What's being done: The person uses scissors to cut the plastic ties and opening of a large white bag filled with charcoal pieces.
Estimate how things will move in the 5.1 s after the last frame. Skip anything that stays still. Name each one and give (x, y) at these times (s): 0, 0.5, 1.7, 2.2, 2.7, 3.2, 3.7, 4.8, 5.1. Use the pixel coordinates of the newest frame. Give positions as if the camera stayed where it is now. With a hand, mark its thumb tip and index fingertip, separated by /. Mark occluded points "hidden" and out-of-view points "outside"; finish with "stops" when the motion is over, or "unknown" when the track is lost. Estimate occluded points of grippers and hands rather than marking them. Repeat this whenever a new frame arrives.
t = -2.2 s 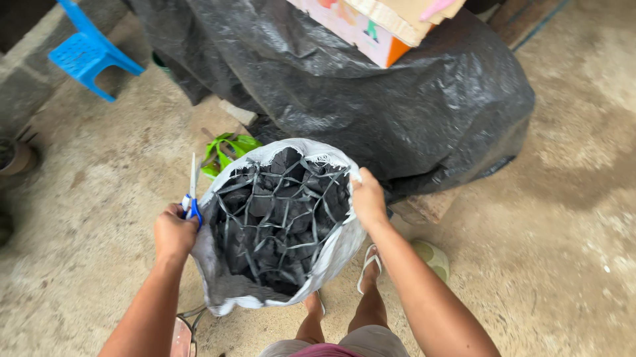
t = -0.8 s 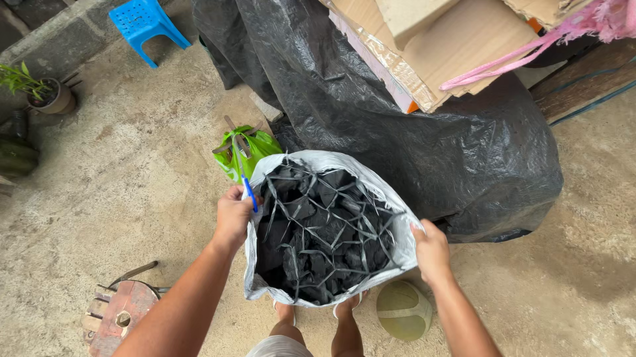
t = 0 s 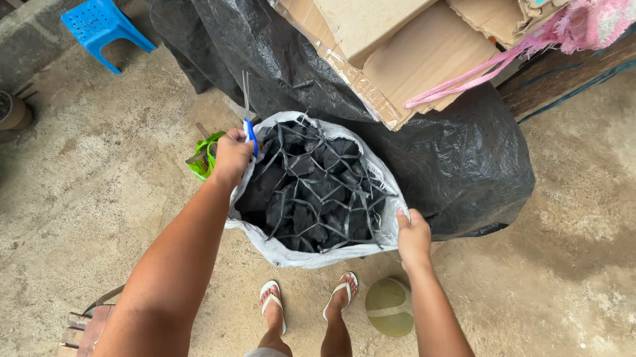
white sack of charcoal: (313, 190) (325, 182) (312, 180) stops
blue-handled scissors: (248, 127) (242, 141) (233, 213) (237, 189) (256, 170) (261, 168) (253, 166) (275, 157) (286, 162)
grey plastic tie netting: (320, 183) (320, 183) (328, 168) (319, 170) (335, 171) (334, 175) (329, 172) (331, 185) (330, 187)
left hand: (260, 145)/(254, 140) (257, 155)/(239, 162) (239, 210)/(237, 231) (240, 192)/(246, 208) (259, 174)/(261, 193) (264, 172)/(265, 191) (256, 169)/(264, 188) (274, 164)/(281, 183) (287, 166)/(292, 188)
right hand: (399, 211)/(397, 221) (405, 206)/(409, 205) (301, 156)/(307, 140) (313, 147)/(321, 148) (364, 158)/(359, 149) (380, 184)/(376, 177) (358, 164)/(362, 156) (312, 131)/(318, 129) (316, 128)/(314, 134)

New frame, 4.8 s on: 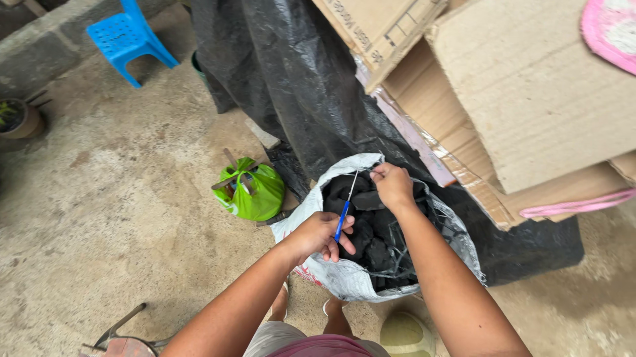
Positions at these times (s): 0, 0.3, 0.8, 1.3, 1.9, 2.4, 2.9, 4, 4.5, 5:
blue-handled scissors: (347, 206) (356, 211) (361, 197) (364, 197) (359, 197) (342, 203) (345, 203) (342, 207) stops
left hand: (350, 217)/(349, 232) (360, 218)/(358, 236) (365, 201)/(363, 219) (369, 205)/(368, 217) (363, 207)/(364, 221) (347, 212)/(349, 228) (351, 211)/(351, 227) (347, 217)/(349, 232) (350, 220)/(351, 235) (349, 222)/(351, 236)
right hand: (372, 173)/(376, 171) (376, 172)/(372, 176) (375, 174)/(371, 180) (374, 176)/(371, 183) (401, 187)/(403, 182) (373, 172)/(378, 170) (391, 175)/(392, 174) (383, 180)/(393, 180) (400, 181)/(398, 186) (384, 190)/(392, 188)

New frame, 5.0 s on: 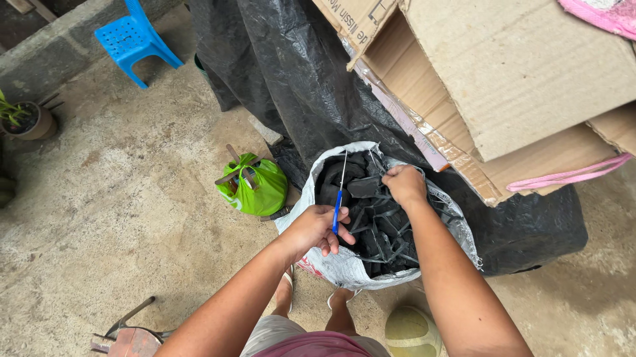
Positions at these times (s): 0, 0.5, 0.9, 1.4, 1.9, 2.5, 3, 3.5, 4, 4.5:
blue-handled scissors: (340, 196) (343, 197) (350, 189) (365, 161) (362, 162) (371, 160) (362, 161) (375, 180) (381, 187) (384, 196)
grey plastic tie netting: (394, 223) (402, 226) (398, 224) (390, 238) (384, 233) (375, 236) (381, 231) (385, 235) (391, 234) (392, 236)
left hand: (344, 208)/(347, 222) (347, 207)/(350, 222) (355, 199)/(356, 215) (379, 176)/(366, 179) (365, 175)/(360, 174) (378, 179)/(367, 179) (367, 175)/(362, 176) (377, 192)/(372, 191) (382, 198)/(378, 194) (386, 206)/(380, 204)
right hand: (382, 178)/(390, 176) (407, 176)/(401, 182) (410, 174)/(403, 172) (396, 197)/(391, 195) (392, 197)/(389, 202) (379, 198)/(382, 204) (395, 190)/(399, 195) (377, 181)/(386, 181) (389, 186)/(385, 185) (399, 196)/(394, 189)

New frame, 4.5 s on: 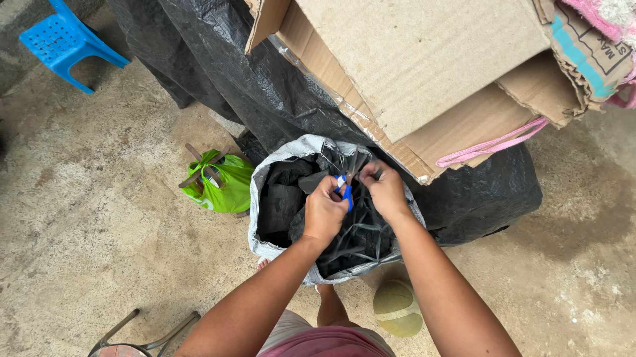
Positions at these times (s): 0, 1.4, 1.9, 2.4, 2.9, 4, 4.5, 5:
blue-handled scissors: (346, 184) (344, 161) (321, 146) (321, 163) (313, 174) (341, 207) (344, 204) (340, 185)
grey plastic tie netting: (360, 223) (348, 231) (349, 226) (351, 223) (363, 219) (376, 220) (385, 213) (370, 220)
left hand: (348, 194)/(343, 193) (342, 178)/(333, 173) (328, 162)/(324, 158) (327, 183)/(319, 177) (326, 190)/(320, 187) (349, 213)/(350, 233) (350, 212)/(349, 230) (351, 195)/(350, 205)
right hand: (364, 181)/(358, 175) (338, 211)/(341, 208) (350, 207)/(353, 208) (360, 188)/(360, 194) (390, 190)/(385, 194) (396, 195)/(391, 191) (439, 198)/(429, 199) (396, 214)/(384, 223)

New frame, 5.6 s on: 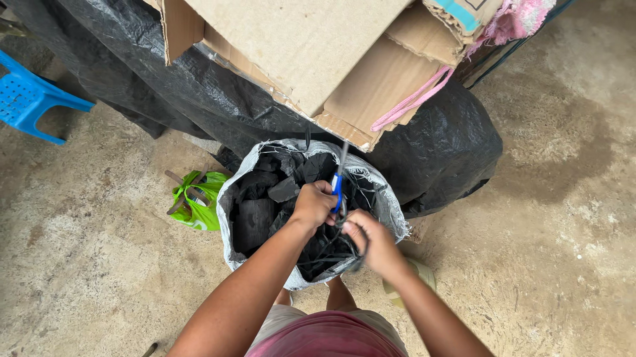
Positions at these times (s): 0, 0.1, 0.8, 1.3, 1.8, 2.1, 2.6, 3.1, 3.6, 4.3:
blue-handled scissors: (338, 182) (329, 181) (327, 188) (322, 204) (331, 210) (335, 206) (345, 201) (334, 190) (324, 181) (339, 175)
grey plastic tie netting: (343, 233) (345, 228) (350, 223) (346, 232) (350, 233) (353, 232) (355, 238) (350, 224) (346, 217) (347, 237)
left hand: (338, 197)/(337, 198) (334, 196)/(332, 197) (332, 202)/(327, 206) (328, 211)/(322, 229) (338, 212)/(332, 235) (342, 206)/(336, 231) (350, 205)/(346, 225) (340, 192)/(336, 207) (330, 187)/(327, 201) (345, 186)/(340, 192)
right hand: (347, 223)/(345, 224) (367, 222)/(354, 201) (350, 172)/(348, 175) (355, 177)/(351, 184) (358, 176)/(353, 182) (357, 177)/(353, 184) (358, 181)/(354, 188) (362, 177)/(359, 184) (345, 174)/(351, 174) (348, 195)/(350, 198)

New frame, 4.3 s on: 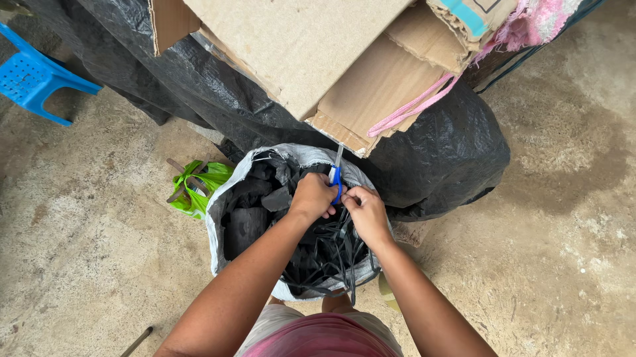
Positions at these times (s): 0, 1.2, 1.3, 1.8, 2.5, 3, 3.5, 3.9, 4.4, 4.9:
white sack of charcoal: (296, 221) (291, 237) (291, 237) (292, 241) (296, 239) (297, 205) stops
blue-handled scissors: (336, 176) (330, 176) (331, 177) (338, 173) (336, 176) (335, 181) (338, 185) (324, 200) (325, 209) (341, 214)
grey plastic tie netting: (341, 240) (337, 247) (337, 247) (335, 252) (343, 244) (339, 232) (341, 224) (335, 231) (348, 224) (360, 215)
left hand: (342, 187)/(336, 193) (329, 189)/(328, 196) (332, 189)/(329, 193) (339, 185)/(330, 189) (337, 187)/(334, 194) (339, 192)/(328, 200) (333, 201)/(325, 198) (318, 216)/(312, 213) (322, 225)/(318, 226) (340, 230)/(336, 237)
right hand: (344, 197)/(346, 199) (348, 184)/(345, 185) (348, 185)/(346, 185) (347, 191)/(346, 192) (370, 212)/(354, 210) (352, 220)/(354, 215) (357, 212)/(355, 207) (375, 217)/(361, 209) (367, 195)/(367, 196) (383, 187)/(379, 189)

